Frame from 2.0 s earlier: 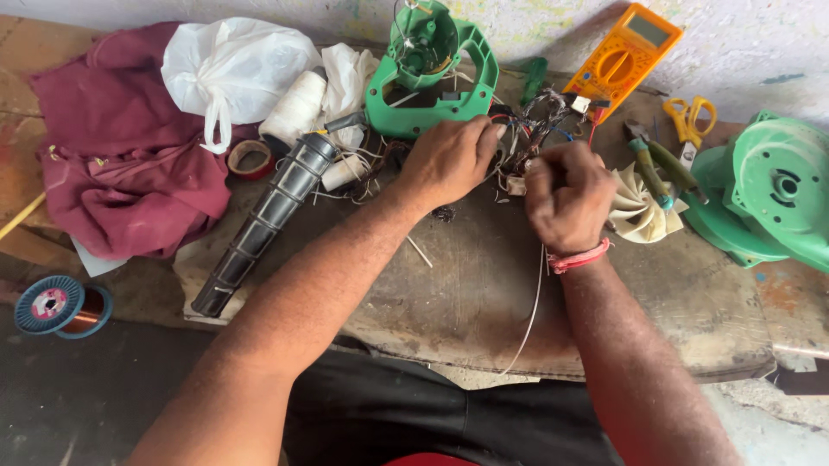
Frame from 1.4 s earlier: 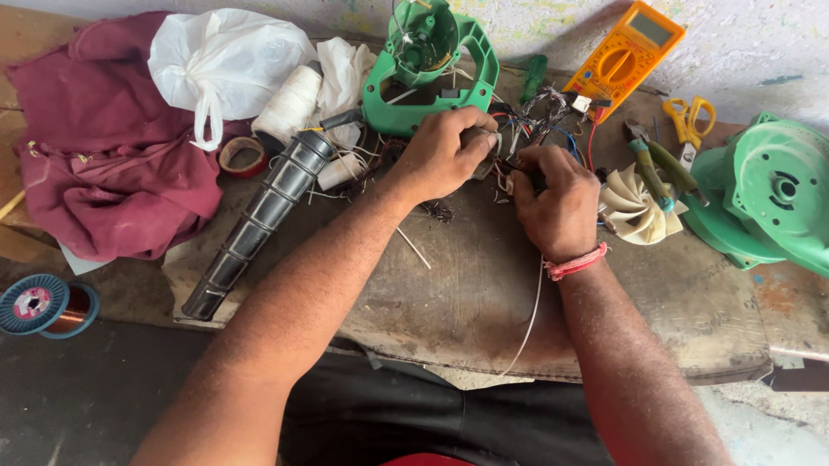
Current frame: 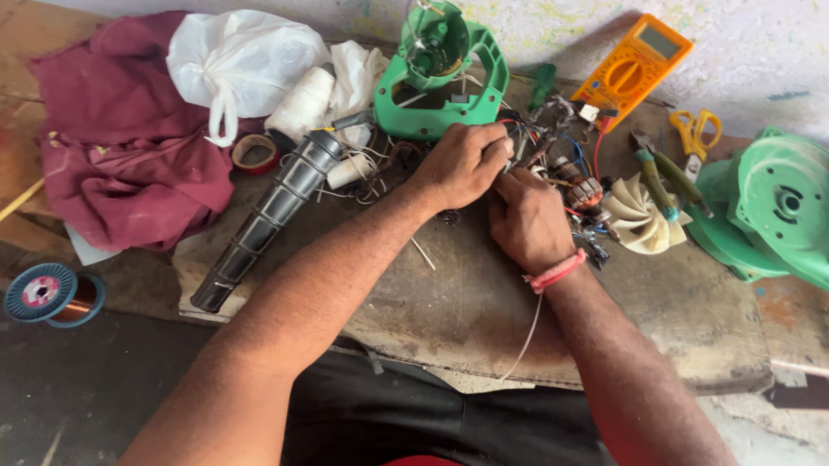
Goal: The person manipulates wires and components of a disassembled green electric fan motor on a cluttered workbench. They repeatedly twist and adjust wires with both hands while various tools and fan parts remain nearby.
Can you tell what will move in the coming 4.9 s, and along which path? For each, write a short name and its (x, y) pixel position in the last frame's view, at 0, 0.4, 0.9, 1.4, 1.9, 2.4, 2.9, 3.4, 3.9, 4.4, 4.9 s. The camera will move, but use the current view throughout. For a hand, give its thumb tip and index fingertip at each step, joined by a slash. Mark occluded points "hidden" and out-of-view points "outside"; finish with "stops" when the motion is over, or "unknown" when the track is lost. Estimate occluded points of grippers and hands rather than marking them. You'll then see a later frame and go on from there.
right hand: (495, 199)/(493, 189) (493, 204)/(492, 189) (494, 201)/(492, 184) (499, 200)/(500, 190) (509, 196)/(511, 188) (489, 208)/(491, 193) (496, 200)/(495, 186) (494, 194)/(502, 193) (490, 200)/(489, 189) (490, 195)/(494, 187) (490, 192)/(495, 184)

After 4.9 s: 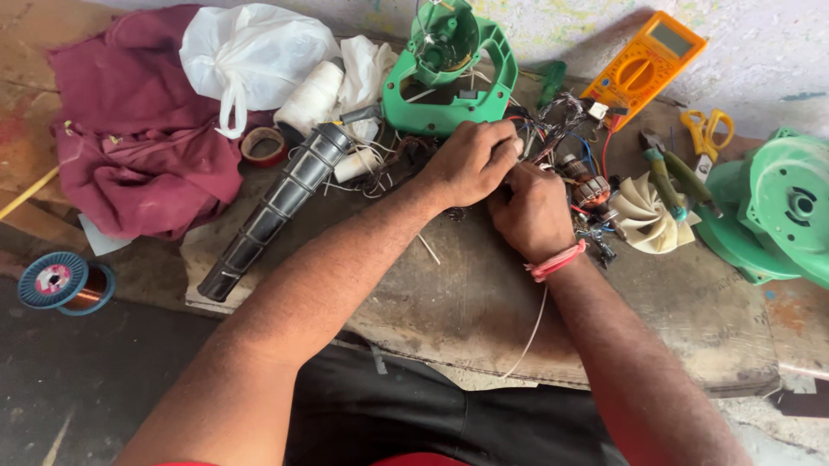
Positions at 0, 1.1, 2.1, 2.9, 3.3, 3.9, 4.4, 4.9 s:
ring-shaped metal motor stator core: hidden hidden (508, 150) (520, 136) (525, 148) (515, 155) (498, 152) (495, 175)
left hand: (520, 142)/(511, 147) (518, 142)/(511, 142) (507, 123)/(515, 117) (515, 138)/(517, 95) (521, 151)/(526, 108) (523, 145)/(518, 141) (513, 140)/(491, 141) (513, 161)/(510, 146)
right hand: (497, 189)/(503, 181) (492, 189)/(494, 175) (587, 156)/(576, 147) (577, 163)/(571, 148) (543, 167)/(552, 150) (560, 156)/(557, 143) (560, 167)/(564, 144) (553, 177)/(564, 165)

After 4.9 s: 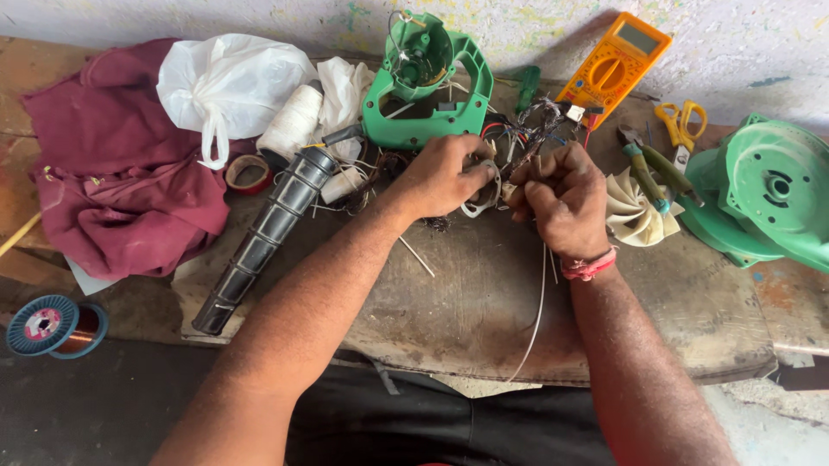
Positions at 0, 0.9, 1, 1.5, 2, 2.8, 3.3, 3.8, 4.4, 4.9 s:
ring-shaped metal motor stator core: (478, 185) (474, 203) (474, 201) (471, 205) stops
small piece of sandpaper: (540, 166) (520, 188) (518, 190) (508, 201) (506, 191) (508, 202) (504, 192) (506, 197) stops
left hand: (495, 170)/(491, 156) (487, 182)/(492, 169) (483, 179)/(484, 162) (478, 225)/(487, 156) (477, 230)/(487, 163) stops
right hand: (535, 184)/(545, 172) (541, 175)/(542, 168) (528, 192)/(537, 180) (491, 211)/(507, 211) (496, 200)/(511, 202) (492, 207)/(507, 207) (496, 201)/(511, 205) (491, 208)/(506, 212) (495, 202)/(510, 204) (492, 206)/(508, 211)

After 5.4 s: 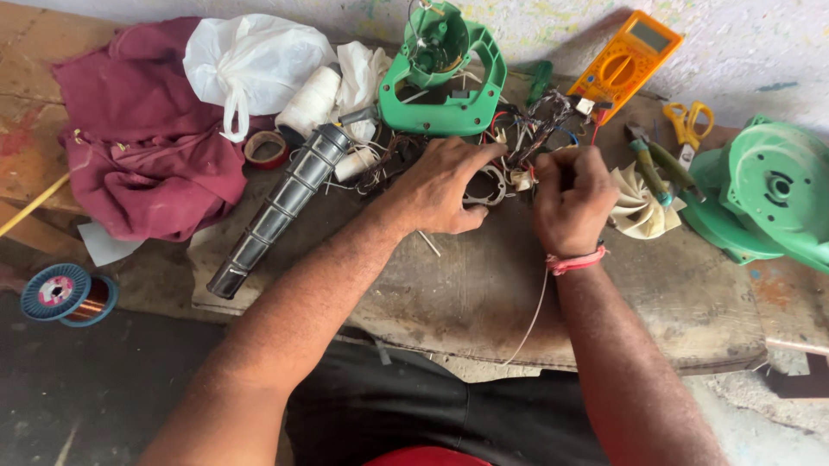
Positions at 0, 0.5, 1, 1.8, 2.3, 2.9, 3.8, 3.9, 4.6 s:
right hand: (545, 158)/(556, 165) (535, 160)/(547, 166) (502, 184)/(509, 178) (495, 189)/(502, 190) (503, 184)/(512, 189) (514, 181)/(518, 181) (498, 188)/(512, 192) (500, 184)/(512, 186) (500, 190)/(511, 193)

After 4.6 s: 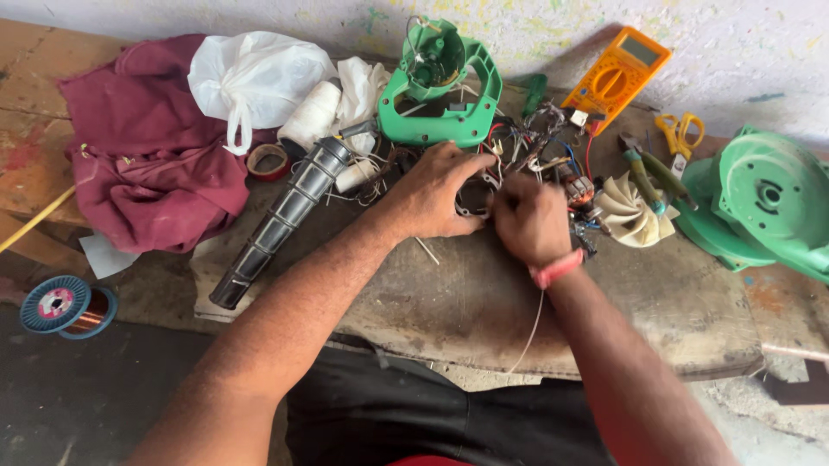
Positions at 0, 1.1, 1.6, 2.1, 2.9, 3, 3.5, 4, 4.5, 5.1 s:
right hand: (494, 199)/(505, 202) (490, 200)/(502, 206) (497, 197)/(510, 200) (493, 197)/(508, 201) (546, 173)/(550, 179) (539, 177)/(542, 182) (504, 203)/(508, 198) (501, 193)/(508, 193) (498, 203)/(504, 201) (500, 198)/(509, 200)

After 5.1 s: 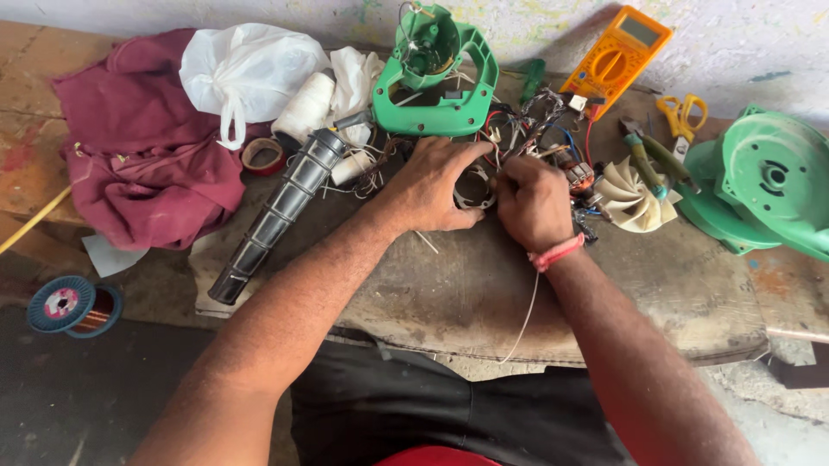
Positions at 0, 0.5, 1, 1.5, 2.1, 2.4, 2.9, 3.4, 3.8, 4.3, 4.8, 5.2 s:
small piece of sandpaper: hidden hidden hidden hidden hidden hidden hidden hidden (540, 161) (532, 165) (512, 172) hidden
left hand: (481, 213)/(492, 145) (479, 211)/(491, 144) (480, 214)/(492, 146) (479, 211)/(490, 145) (481, 212)/(492, 147) (479, 212)/(489, 146) (478, 212)/(489, 149) (482, 217)/(495, 148) (463, 212)/(502, 153) (490, 197)/(474, 137) (467, 219)/(494, 145) (481, 217)/(490, 142)
right hand: (498, 184)/(508, 186) (494, 190)/(500, 190) (499, 184)/(505, 184) (492, 191)/(500, 190) (494, 190)/(503, 191) (501, 181)/(504, 183) (492, 188)/(499, 188) (504, 174)/(507, 176) (530, 165)/(538, 169) (519, 170)/(527, 171) (500, 181)/(510, 179) (493, 188)/(495, 184)

